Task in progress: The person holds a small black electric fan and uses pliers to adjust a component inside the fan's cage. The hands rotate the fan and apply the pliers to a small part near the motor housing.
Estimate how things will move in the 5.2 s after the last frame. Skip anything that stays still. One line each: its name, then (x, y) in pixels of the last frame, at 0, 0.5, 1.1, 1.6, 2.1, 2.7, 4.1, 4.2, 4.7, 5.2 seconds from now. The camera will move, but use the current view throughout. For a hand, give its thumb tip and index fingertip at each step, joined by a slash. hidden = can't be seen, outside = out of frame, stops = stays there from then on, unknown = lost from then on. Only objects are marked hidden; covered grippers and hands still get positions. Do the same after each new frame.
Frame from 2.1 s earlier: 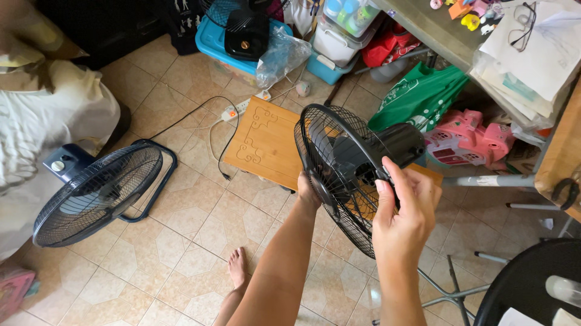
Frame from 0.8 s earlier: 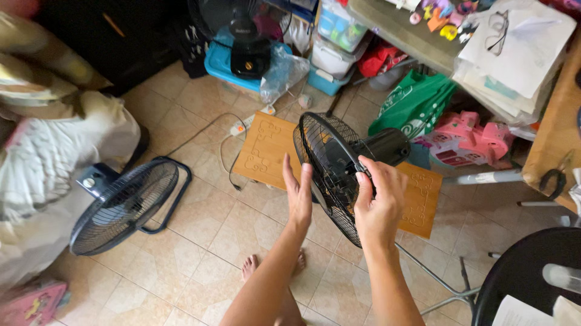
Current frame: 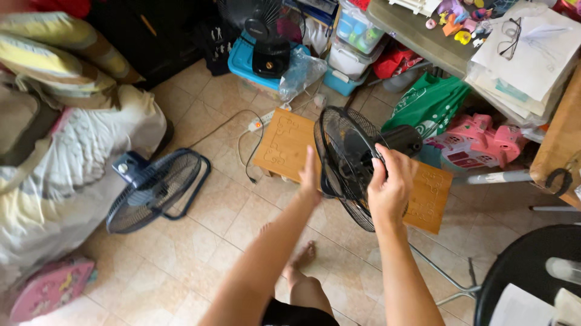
left hand: (310, 147)/(312, 160) (299, 143)/(308, 146) (306, 161)/(332, 164) (309, 160)/(335, 168) (310, 161)/(329, 169) (310, 159)/(334, 167) stops
right hand: (376, 159)/(378, 147) (376, 161)/(378, 148) (371, 162)/(375, 146) (372, 191)/(396, 171) (384, 241)/(394, 232) (381, 242)/(393, 236) (373, 237)/(377, 233) (376, 237)/(382, 232) (374, 239)/(381, 234) (384, 238)/(393, 232)

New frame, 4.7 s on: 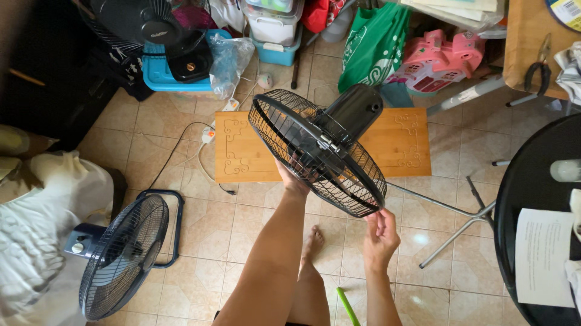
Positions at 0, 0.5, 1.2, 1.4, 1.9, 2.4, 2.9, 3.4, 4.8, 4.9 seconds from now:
right hand: (370, 215)/(375, 207) (379, 214)/(386, 204) (381, 214)/(385, 205) (377, 215)/(383, 206) (380, 213)/(388, 203) (379, 209)/(390, 203) (385, 210)/(393, 200) (381, 206)/(392, 200) (345, 171)/(353, 160) (346, 168)/(353, 159)

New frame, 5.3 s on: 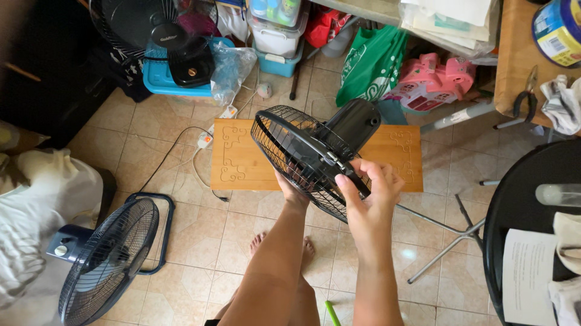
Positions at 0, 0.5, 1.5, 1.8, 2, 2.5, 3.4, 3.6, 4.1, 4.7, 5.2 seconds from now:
small black electric fan: (318, 158) (319, 159) (319, 158) (317, 158) (315, 158) (327, 172) (355, 168) (342, 159) (336, 160) (349, 171) (338, 169)
black-handled needle-nose pliers: (527, 95) (527, 95) (527, 95) (527, 95) (527, 95) (527, 95) (527, 95) (527, 95) (497, 97) (480, 139) (424, 220)
left hand: (273, 164)/(295, 160) (271, 161)/(298, 155) (272, 161)/(297, 151) (270, 161)/(297, 161) (274, 164)/(279, 160) (334, 167)/(347, 150) (333, 164)/(336, 151) (309, 160)/(314, 148) (303, 163)/(307, 149) (333, 160)/(333, 147) (342, 153)/(342, 140)
right hand: (337, 178)/(348, 166) (341, 176)/(354, 165) (348, 177)/(356, 164) (342, 175)/(352, 161) (343, 171)/(353, 160) (347, 177)/(357, 166) (458, 128)/(464, 124) (465, 112)/(475, 108) (455, 108)/(472, 109) (449, 143)/(441, 133) (392, 201)/(409, 187)

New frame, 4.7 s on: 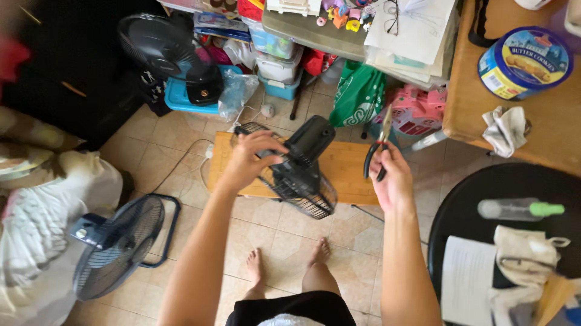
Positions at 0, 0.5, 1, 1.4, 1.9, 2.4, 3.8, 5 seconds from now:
small black electric fan: (295, 172) (287, 170) (282, 174) (279, 176) (282, 172) (279, 174) stops
black-handled needle-nose pliers: (380, 147) (320, 205) (329, 210) (302, 198) (299, 192) (303, 190) (276, 202) (308, 191)
right hand: (386, 152)/(380, 145) (329, 198)/(346, 188) (342, 191)/(327, 196) (324, 175)/(311, 189) (322, 172)/(313, 191) (315, 175)/(310, 186) (312, 195)/(299, 183) (322, 185)/(324, 174)

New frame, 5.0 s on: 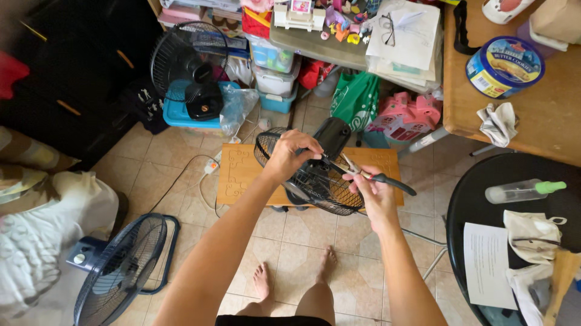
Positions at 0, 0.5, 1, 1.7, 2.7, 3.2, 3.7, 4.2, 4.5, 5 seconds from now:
right hand: (356, 175)/(355, 166) (353, 173)/(356, 165) (355, 172)/(350, 169) (357, 175)/(359, 171) (355, 173)/(354, 171) (354, 171)/(349, 175) (357, 176)/(349, 181) (363, 176)/(355, 183) (369, 181)/(359, 184) (367, 173)/(351, 178)

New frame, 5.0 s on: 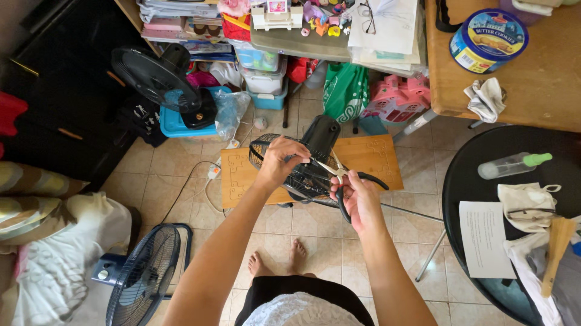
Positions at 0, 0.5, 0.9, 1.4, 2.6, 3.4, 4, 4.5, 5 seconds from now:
right hand: (353, 170)/(339, 176) (353, 171)/(342, 177) (353, 172)/(349, 176) (353, 174)/(345, 178) (354, 172)/(347, 176) (350, 179)/(347, 175) (347, 180)/(346, 174) stops

